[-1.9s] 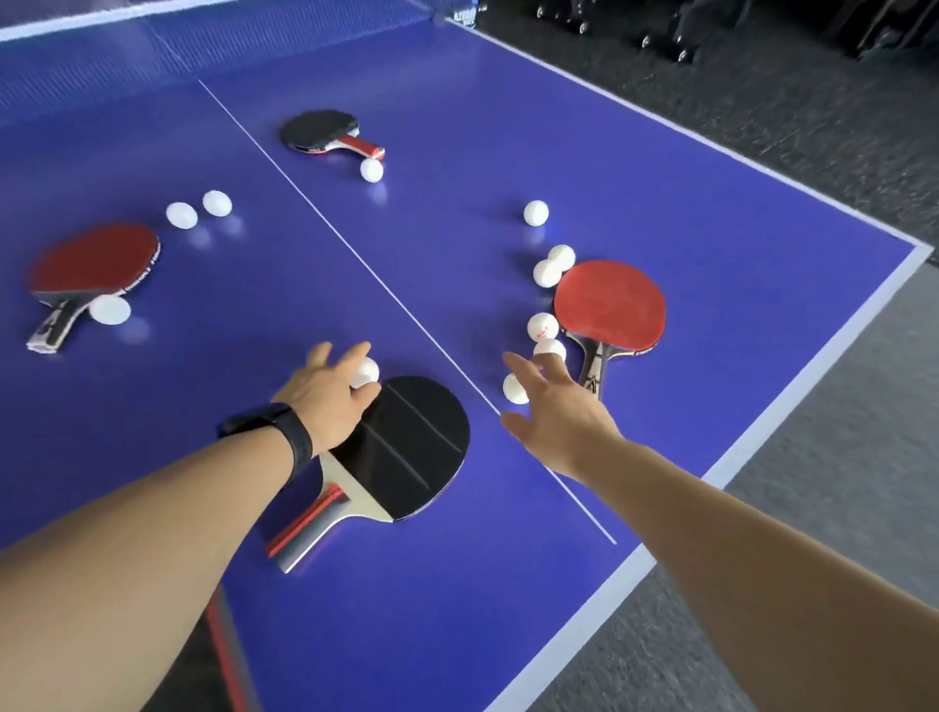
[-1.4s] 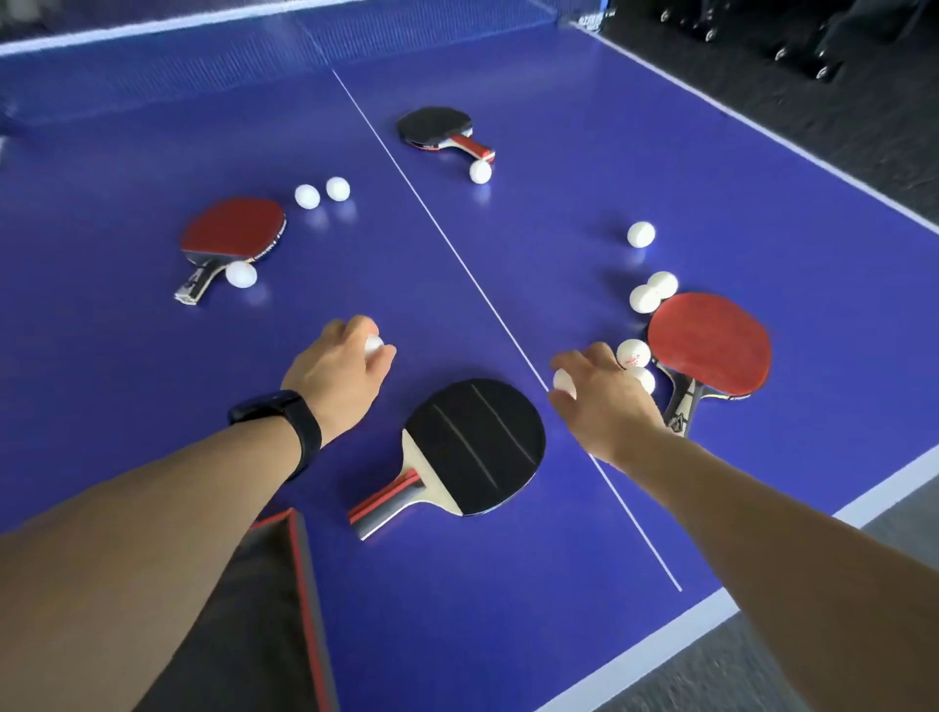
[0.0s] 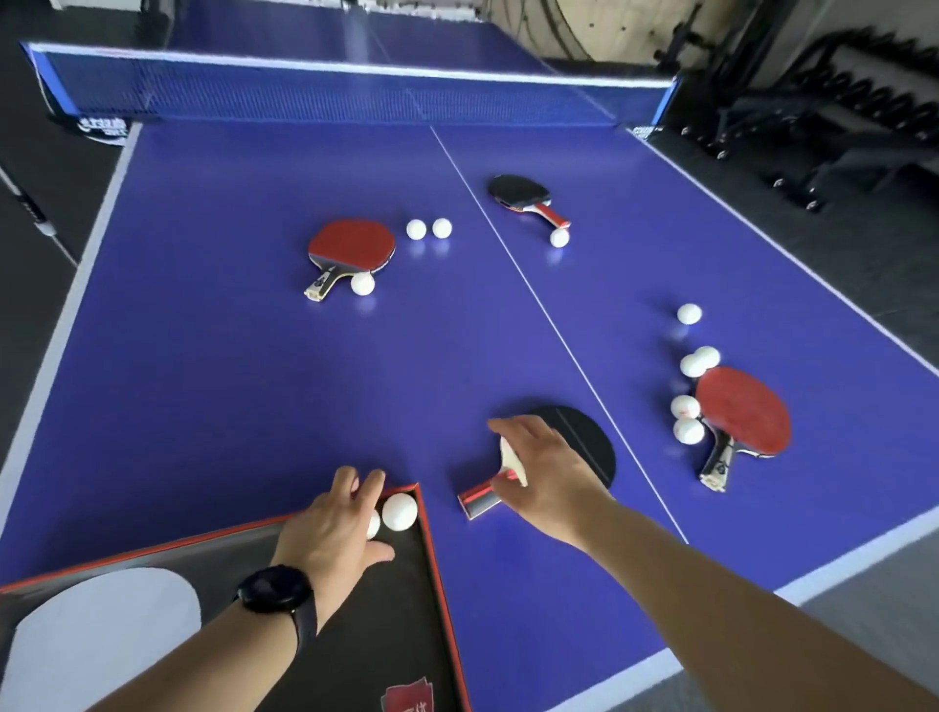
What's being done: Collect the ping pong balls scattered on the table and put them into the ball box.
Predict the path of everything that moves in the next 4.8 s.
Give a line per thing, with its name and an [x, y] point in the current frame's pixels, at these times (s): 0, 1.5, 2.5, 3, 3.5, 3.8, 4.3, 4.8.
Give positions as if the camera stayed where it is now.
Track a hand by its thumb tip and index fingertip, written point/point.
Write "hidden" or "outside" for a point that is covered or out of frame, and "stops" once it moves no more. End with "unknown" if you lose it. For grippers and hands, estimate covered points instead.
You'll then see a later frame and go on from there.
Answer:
white ping pong ball: [688, 430] [623, 364] [407, 551] hidden hidden hidden hidden hidden
white ping pong ball: [693, 366] [693, 366] [693, 366] [693, 366] [691, 363] [676, 347] [461, 488] [357, 632]
left hand: [395, 555]/[376, 481] [633, 367]/[617, 349] [416, 575]/[424, 505] [490, 519]/[481, 455] [609, 398]/[597, 376] [581, 332]/[562, 313] [410, 376]/[396, 353] [316, 508]/[320, 497]
right hand: [498, 474]/[492, 417] [687, 357]/[679, 328] [531, 393]/[525, 360] [635, 356]/[636, 325] [682, 373]/[682, 352] [666, 357]/[678, 350] [462, 509]/[452, 471] [361, 660]/[365, 596]

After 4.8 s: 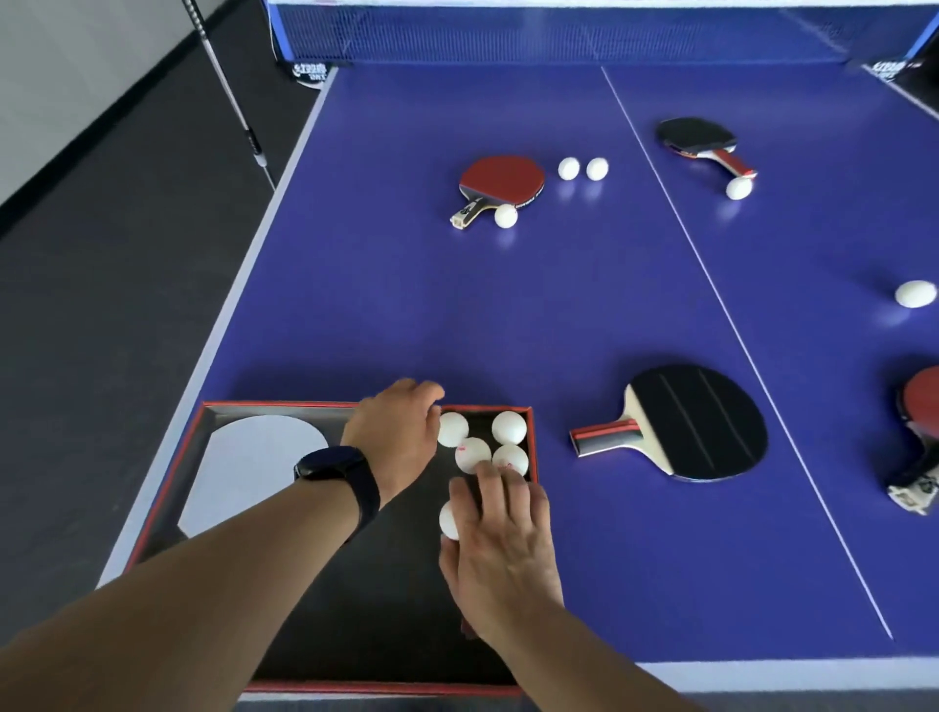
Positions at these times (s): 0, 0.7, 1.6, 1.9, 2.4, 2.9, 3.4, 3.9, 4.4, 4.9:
white ping pong ball: [453, 520] [467, 503] hidden hidden hidden hidden hidden hidden hidden hidden
white ping pong ball: [916, 294] [916, 294] [916, 294] [916, 294] [877, 300] hidden hidden hidden hidden hidden
white ping pong ball: [505, 216] [505, 216] [505, 216] [505, 216] [505, 216] hidden hidden hidden [574, 220] [488, 310]
white ping pong ball: [739, 188] [739, 188] [739, 188] [739, 188] [739, 188] [739, 188] [718, 191] [665, 201] [597, 214] [550, 299]
white ping pong ball: [569, 169] [569, 169] [569, 169] [569, 169] [569, 169] [569, 169] [569, 169] [568, 157] [575, 206] [493, 285]
white ping pong ball: [597, 169] [597, 169] [597, 169] [597, 169] [597, 169] [597, 169] [597, 169] [591, 165] [595, 192] [536, 262]
left hand: [434, 401]/[438, 395] [481, 424]/[478, 389] [681, 323]/[665, 297] [642, 311]/[629, 289] [549, 222]/[540, 204] [514, 231]/[523, 216] [576, 161]/[576, 130] [579, 130]/[573, 159] [570, 162]/[592, 194] [496, 239]/[507, 269]
right hand: [453, 546]/[464, 493] [456, 528]/[489, 441] [895, 335]/[929, 289] [885, 314]/[922, 270] [878, 294]/[877, 279] [769, 205]/[767, 166] [716, 191]/[710, 186] [589, 183]/[575, 161] [578, 171]/[575, 191] [502, 250]/[507, 268]

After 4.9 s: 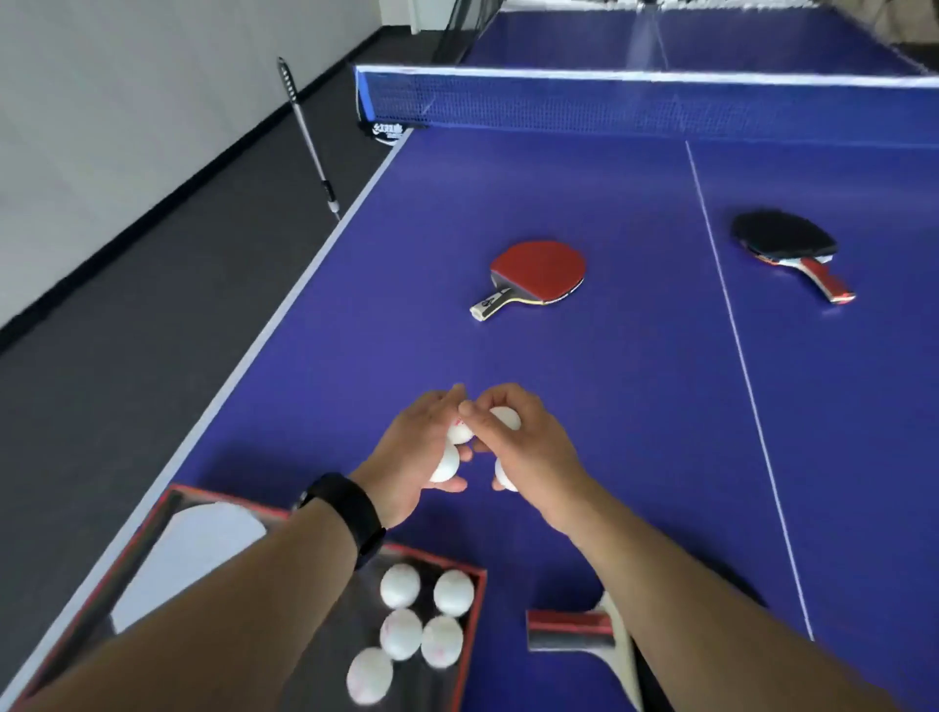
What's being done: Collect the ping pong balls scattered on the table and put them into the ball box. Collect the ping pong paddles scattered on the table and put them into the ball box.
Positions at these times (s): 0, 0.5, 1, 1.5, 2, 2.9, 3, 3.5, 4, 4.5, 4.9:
black paddle with red-striped gray handle: [638, 639] [638, 639] [638, 639] [638, 639] [638, 639] [503, 538] [357, 554] [100, 643] [100, 635] [263, 669] [263, 669]
white ping pong ball: [459, 430] [291, 591] hidden hidden hidden hidden hidden hidden hidden hidden hidden
white ping pong ball: [503, 421] [345, 573] [360, 696] outside hidden hidden hidden hidden hidden hidden hidden
left hand: [463, 387]/[479, 412] [309, 575]/[311, 577] [309, 659]/[339, 600] outside/[319, 626] outside/[322, 640] [243, 658]/[276, 584] [174, 619]/[238, 572] [111, 620]/[133, 576] [216, 638]/[224, 574] [744, 704]/[731, 606] outside
right hand: [461, 407]/[471, 419] [299, 572]/[325, 563] [313, 685]/[360, 654] outside/[374, 660] outside/[392, 642] [499, 626]/[461, 580] [368, 639]/[333, 615] outside/[166, 633] [335, 654]/[384, 573] outside outside

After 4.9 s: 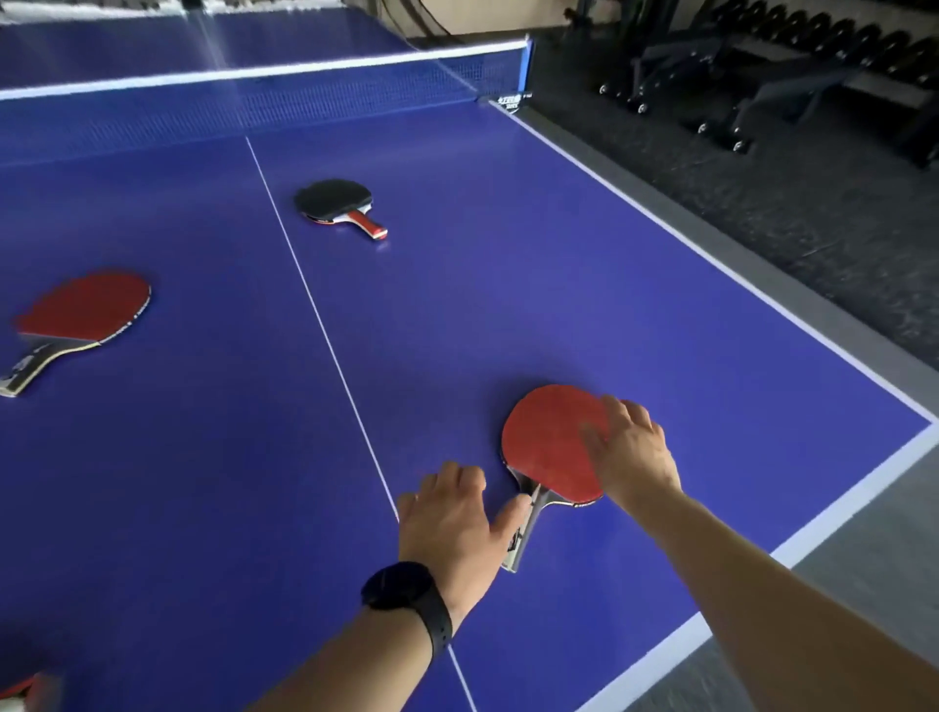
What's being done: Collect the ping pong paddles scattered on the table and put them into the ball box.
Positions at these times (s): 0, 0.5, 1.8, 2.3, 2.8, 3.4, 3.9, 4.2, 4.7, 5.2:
red paddle with dark handle: [555, 452] [494, 452] outside outside stops
red paddle with dark handle: [78, 314] [78, 314] [78, 314] [78, 314] [78, 314] [83, 340] outside outside outside outside
left hand: [527, 491]/[480, 493] [456, 527]/[427, 530] outside outside outside [5, 398]/outside outside outside outside outside
right hand: [587, 419]/[603, 395] [526, 382]/[537, 381] outside outside [139, 334]/[157, 297] [91, 304]/[106, 292] outside outside outside [165, 361]/[173, 343]

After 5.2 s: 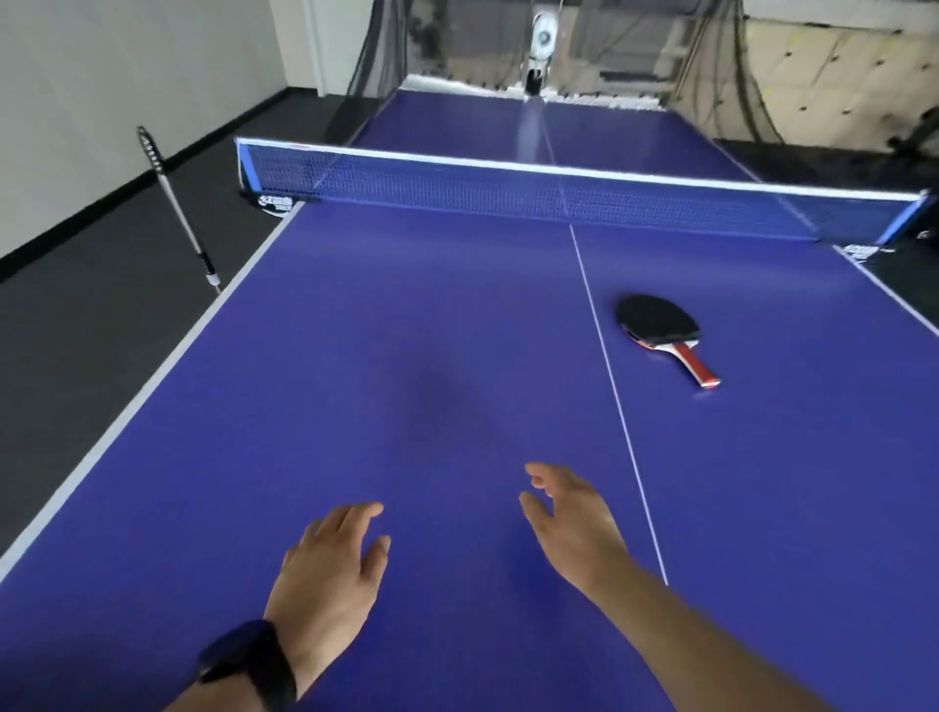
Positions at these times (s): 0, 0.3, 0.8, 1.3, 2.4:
black paddle with red handle: [662, 327] [662, 327] [672, 328] [595, 371] outside
left hand: [384, 535]/[379, 503] [519, 448]/[499, 422] [533, 435]/[514, 402] [511, 447]/[499, 421] outside
right hand: [528, 490]/[528, 464] [655, 416]/[659, 400] [671, 372]/[691, 359] [601, 430]/[613, 389] outside

